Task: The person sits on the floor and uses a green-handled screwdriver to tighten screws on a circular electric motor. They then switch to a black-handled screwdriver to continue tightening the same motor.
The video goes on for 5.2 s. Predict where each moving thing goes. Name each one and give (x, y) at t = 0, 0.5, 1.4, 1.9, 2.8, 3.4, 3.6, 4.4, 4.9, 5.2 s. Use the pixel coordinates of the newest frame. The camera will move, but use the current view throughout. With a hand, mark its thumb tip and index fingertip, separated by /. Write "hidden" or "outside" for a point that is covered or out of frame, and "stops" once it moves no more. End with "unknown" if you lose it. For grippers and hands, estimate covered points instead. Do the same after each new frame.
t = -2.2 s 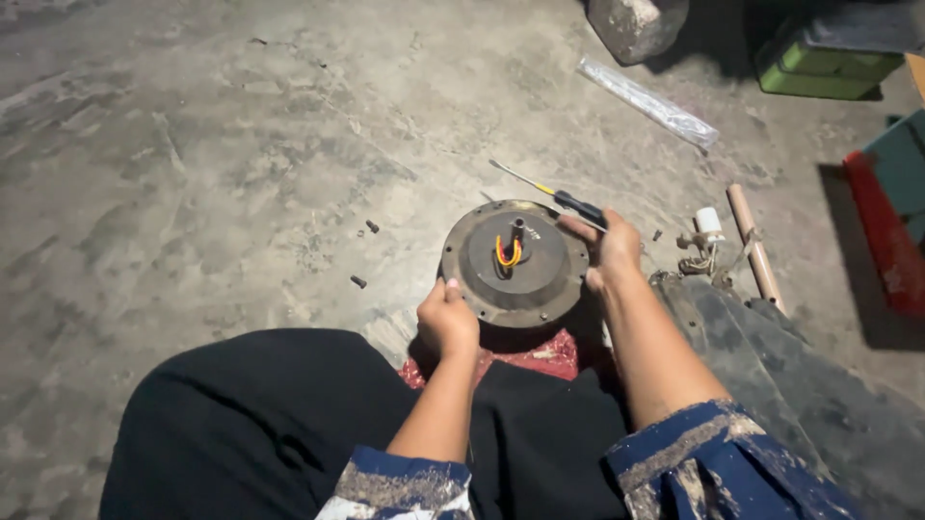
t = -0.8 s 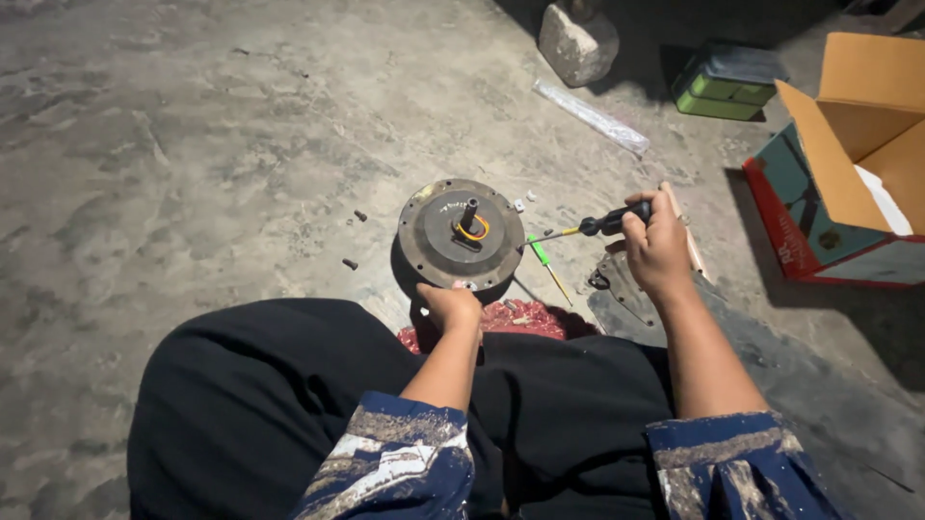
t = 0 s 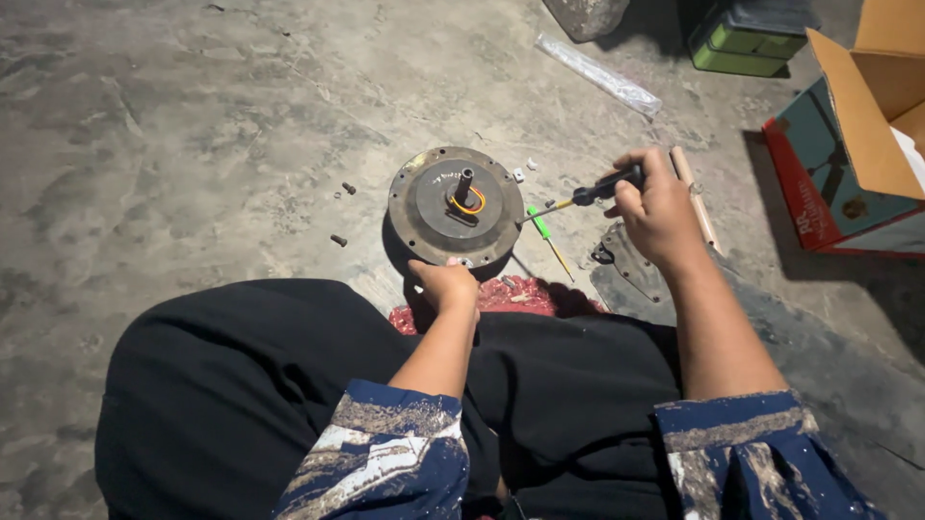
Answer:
black-handled screwdriver: (582, 196) (562, 192) (562, 185) (565, 167) (567, 162) (588, 162) (579, 161) (550, 169) (549, 182) (526, 171)
left hand: (454, 261)/(412, 262) (455, 266)/(412, 264) (462, 266)/(416, 265) (419, 203)/(400, 186) (398, 193)/(393, 195) (398, 185)/(395, 184) (397, 183)/(396, 183) (397, 181)/(393, 180) (401, 179)/(398, 181) (404, 174)/(400, 174)
right hand: (623, 183)/(620, 167) (590, 191)/(574, 156) (554, 170)/(592, 162) (576, 161)/(576, 141) (573, 144)/(604, 135) (607, 146)/(623, 130) (593, 139)/(610, 125) (544, 155)/(539, 131) (558, 147)/(540, 146) (514, 147)/(508, 156)

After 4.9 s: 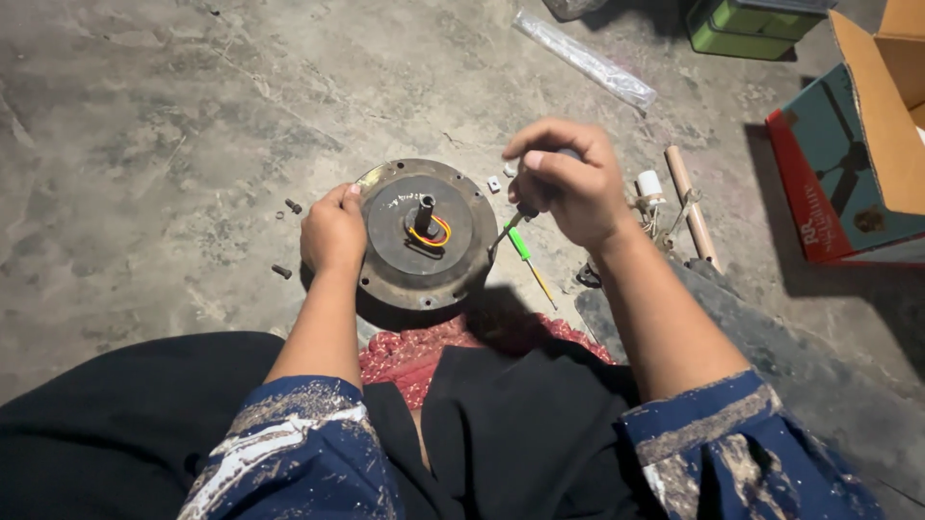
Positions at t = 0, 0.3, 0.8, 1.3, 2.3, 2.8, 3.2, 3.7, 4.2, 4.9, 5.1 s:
black-handled screwdriver: (526, 207) (498, 189) (561, 227) (565, 214) (424, 368) (619, 186) (563, 213) (555, 212) (548, 219) (530, 219) (509, 222)
left hand: (354, 187)/(353, 187) (356, 182)/(354, 179) (350, 202)/(347, 201) (354, 207)/(351, 206) (357, 189)/(351, 188) (357, 191)/(355, 191) (358, 187)/(356, 188) (359, 184)/(356, 187) stops
right hand: (537, 162)/(514, 159) (481, 158)/(475, 169) (621, 175)/(605, 180) (625, 125)/(571, 124) (454, 372)/(447, 353) (663, 141)/(662, 145) (586, 156)/(580, 170) (575, 177)/(573, 157) (563, 189)/(560, 170) (533, 196)/(524, 189) (508, 198)/(502, 198)

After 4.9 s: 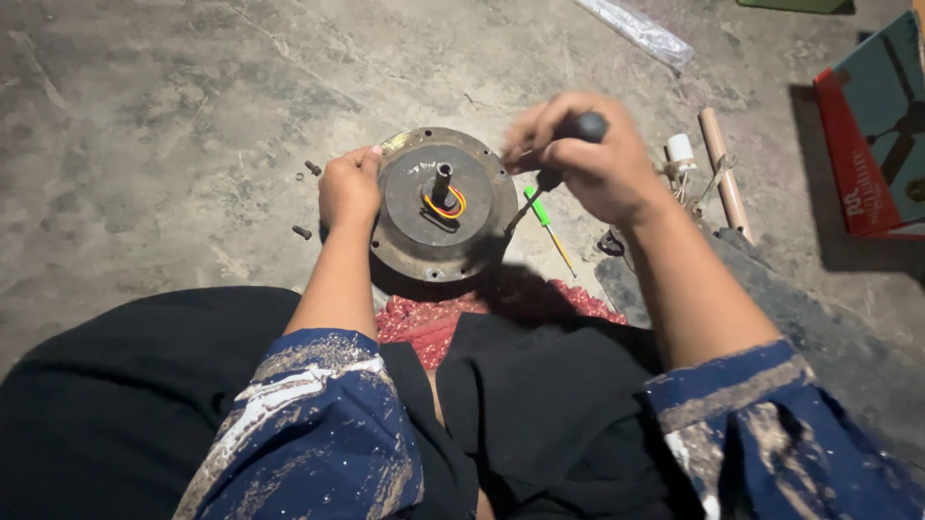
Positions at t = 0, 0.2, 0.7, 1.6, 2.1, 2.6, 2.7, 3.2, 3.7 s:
black-handled screwdriver: (549, 178) (528, 181) (563, 199) (591, 207) (582, 194) (579, 200) (575, 203) (568, 211) (558, 241)
left hand: (377, 149)/(373, 151) (380, 147)/(376, 151) (382, 153)/(379, 156) (370, 163)/(369, 165) (373, 164)/(373, 166) (379, 158)/(380, 163) (382, 156)/(381, 161) (385, 154)/(384, 159) (408, 138)/(403, 143)
right hand: (553, 153)/(544, 146) (527, 156)/(520, 155) (578, 165)/(573, 165) (605, 210)/(607, 184) (597, 176)/(630, 143) (592, 181)/(624, 150) (586, 185)/(617, 157) (567, 198)/(596, 171) (579, 255)/(578, 244)

